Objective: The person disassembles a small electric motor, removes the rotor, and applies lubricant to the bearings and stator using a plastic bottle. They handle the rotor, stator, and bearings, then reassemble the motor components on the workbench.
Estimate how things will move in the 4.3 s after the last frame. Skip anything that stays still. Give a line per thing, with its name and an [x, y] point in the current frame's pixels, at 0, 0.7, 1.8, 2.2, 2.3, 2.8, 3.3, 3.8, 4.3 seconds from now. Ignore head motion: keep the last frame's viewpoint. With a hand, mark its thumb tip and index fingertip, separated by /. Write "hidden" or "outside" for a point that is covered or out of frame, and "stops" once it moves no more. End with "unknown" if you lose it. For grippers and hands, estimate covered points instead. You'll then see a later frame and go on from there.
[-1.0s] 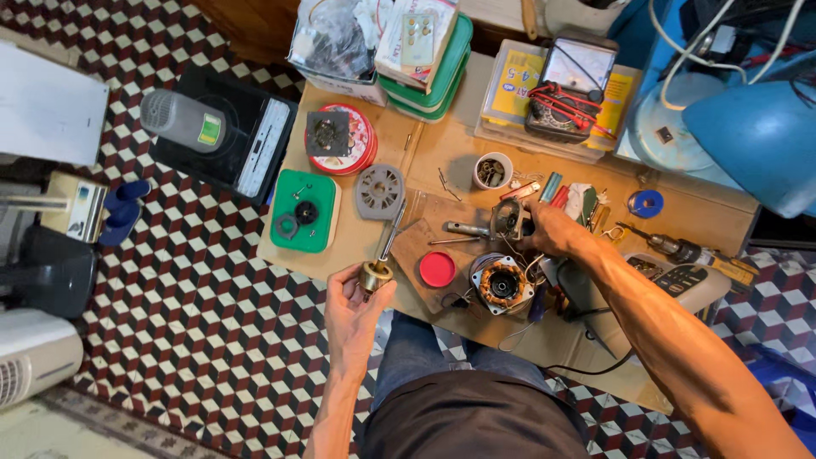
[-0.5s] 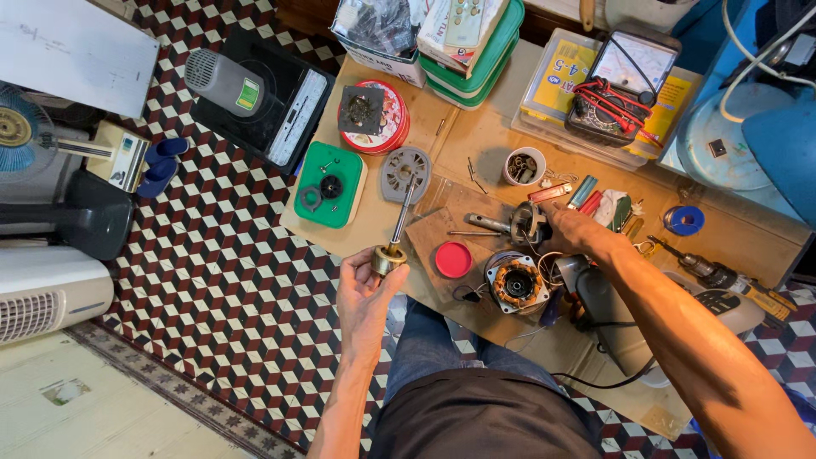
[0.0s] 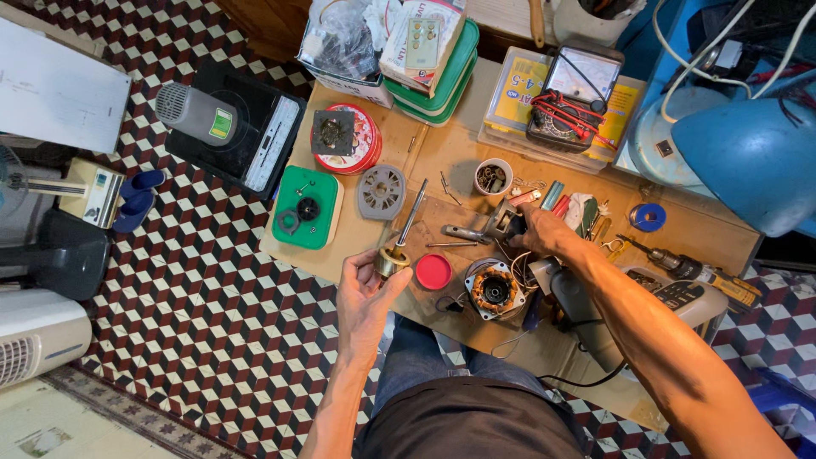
motor rotor with steel shaft: [394, 255] [398, 262] [418, 259] [462, 264] [476, 258] [501, 255] [527, 267] stops
gray metal motor end housing: [505, 223] [513, 246] [541, 249] stops
clear plastic oil bottle with green cap: hidden hidden hidden outside outside outside [576, 352] stops
left hand: [405, 275]/[380, 251] [410, 279]/[386, 254] [423, 281]/[403, 252] [469, 282]/[448, 251] [482, 281]/[460, 250] [513, 274]/[489, 243] [531, 292]/[515, 257] stops
right hand: [504, 246]/[511, 205] [536, 250]/[509, 233] [538, 223]/[535, 206] [782, 185]/outside [788, 133]/outside outside [560, 351]/[582, 336] [564, 342]/[578, 339] [561, 340]/[569, 340]

